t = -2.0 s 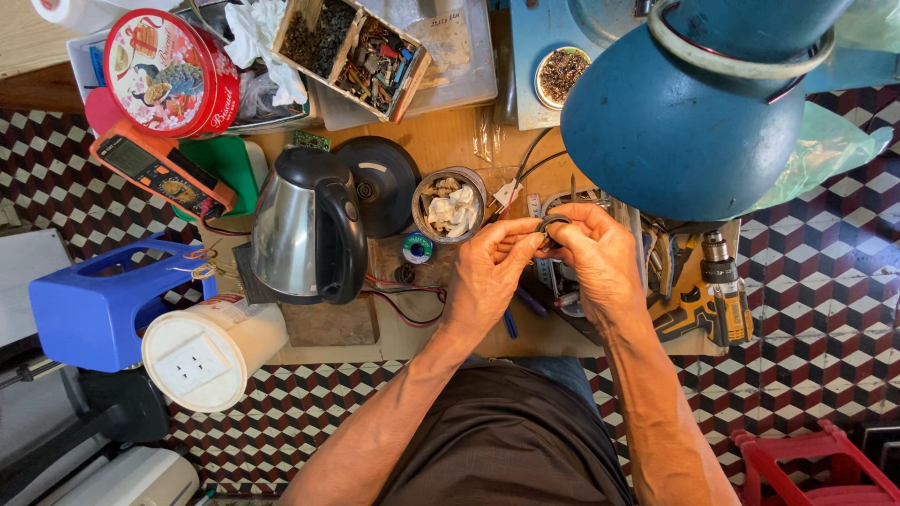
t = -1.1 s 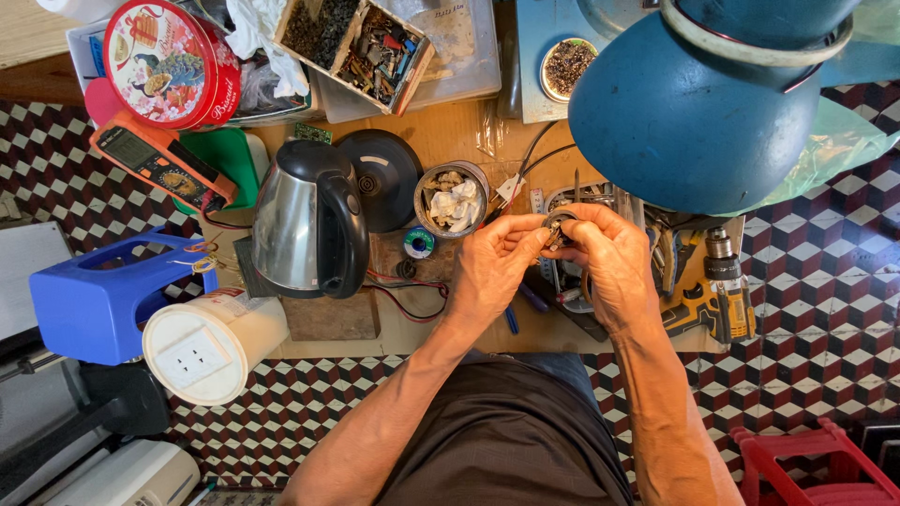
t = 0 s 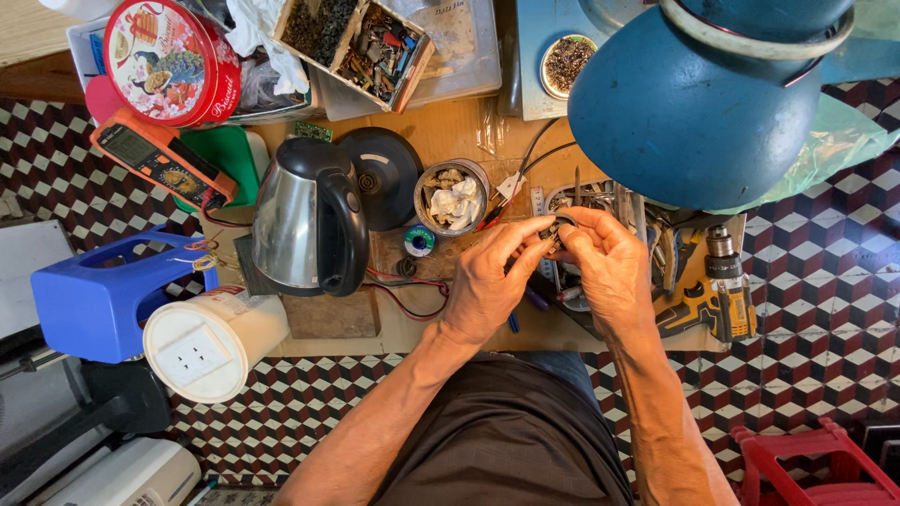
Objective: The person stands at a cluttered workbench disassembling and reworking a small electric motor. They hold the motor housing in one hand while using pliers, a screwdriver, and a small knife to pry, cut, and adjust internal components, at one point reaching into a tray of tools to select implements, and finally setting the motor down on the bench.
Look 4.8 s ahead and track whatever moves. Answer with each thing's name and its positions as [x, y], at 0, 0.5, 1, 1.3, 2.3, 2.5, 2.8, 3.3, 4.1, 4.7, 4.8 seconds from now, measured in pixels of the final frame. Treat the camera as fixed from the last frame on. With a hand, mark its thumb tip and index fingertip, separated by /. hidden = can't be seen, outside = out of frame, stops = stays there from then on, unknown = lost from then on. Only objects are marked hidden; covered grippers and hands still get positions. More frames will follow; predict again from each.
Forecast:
left hand: [543, 248]/[542, 217] [531, 232]/[539, 215] [526, 228]/[536, 212] [519, 224]/[534, 212] [519, 225]/[537, 214] [520, 224]/[537, 215] [523, 226]/[542, 216] [523, 228]/[540, 219] [524, 230]/[540, 221] [534, 236]/[540, 221] [538, 238]/[541, 220]
right hand: [565, 227]/[559, 212] [583, 228]/[569, 208] [585, 226]/[570, 208] [582, 223]/[567, 206] [579, 223]/[565, 203] [580, 223]/[567, 204] [582, 227]/[567, 206] [576, 227]/[564, 207] [572, 235]/[569, 207] stops

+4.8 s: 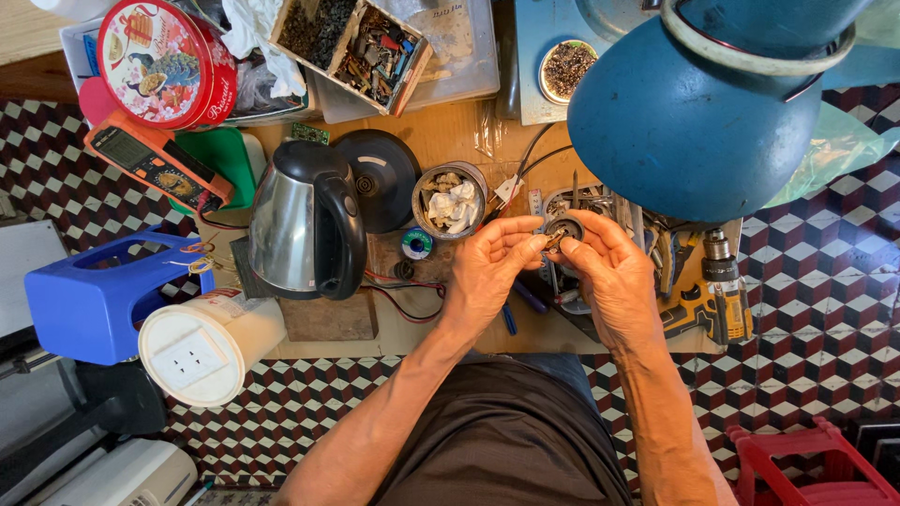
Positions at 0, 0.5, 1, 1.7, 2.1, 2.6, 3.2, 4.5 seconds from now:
small round black motor housing with metal contacts: [561, 235] [557, 233] [558, 236] [558, 239] [557, 239] [560, 240] [554, 271] [480, 297]
left hand: [536, 241]/[539, 223] [530, 237]/[530, 218] [534, 239]/[533, 217] [537, 246]/[544, 226] [535, 245]/[544, 224] [537, 244]/[546, 229] [541, 279]/[541, 261] [463, 306]/[473, 285]
right hand: [568, 241]/[566, 213] [563, 238]/[562, 212] [564, 242]/[565, 214] [569, 242]/[566, 223] [567, 242]/[564, 223] [570, 245]/[570, 224] [564, 264]/[560, 252] [483, 298]/[491, 289]

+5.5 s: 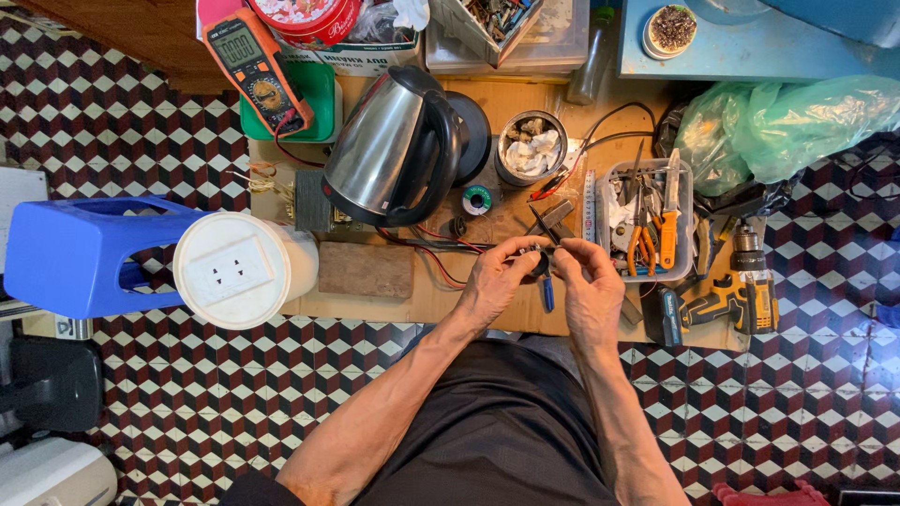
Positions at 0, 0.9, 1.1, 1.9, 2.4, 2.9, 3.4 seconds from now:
small round black motor housing with metal contacts: [543, 259] [575, 257] [576, 259] [463, 262] [445, 292] [439, 295] [447, 288]
left hand: [536, 254]/[547, 243] [580, 255]/[588, 235] [580, 262]/[589, 237] [462, 258]/[470, 247] [445, 284]/[454, 276] [438, 285]/[444, 279] [447, 279]/[453, 273]
right hand: [559, 254]/[559, 244] [601, 250]/[594, 251] [603, 251]/[597, 251] [512, 228]/[508, 229] [516, 204]/[519, 189] [509, 208]/[515, 201] [507, 203]/[514, 198]

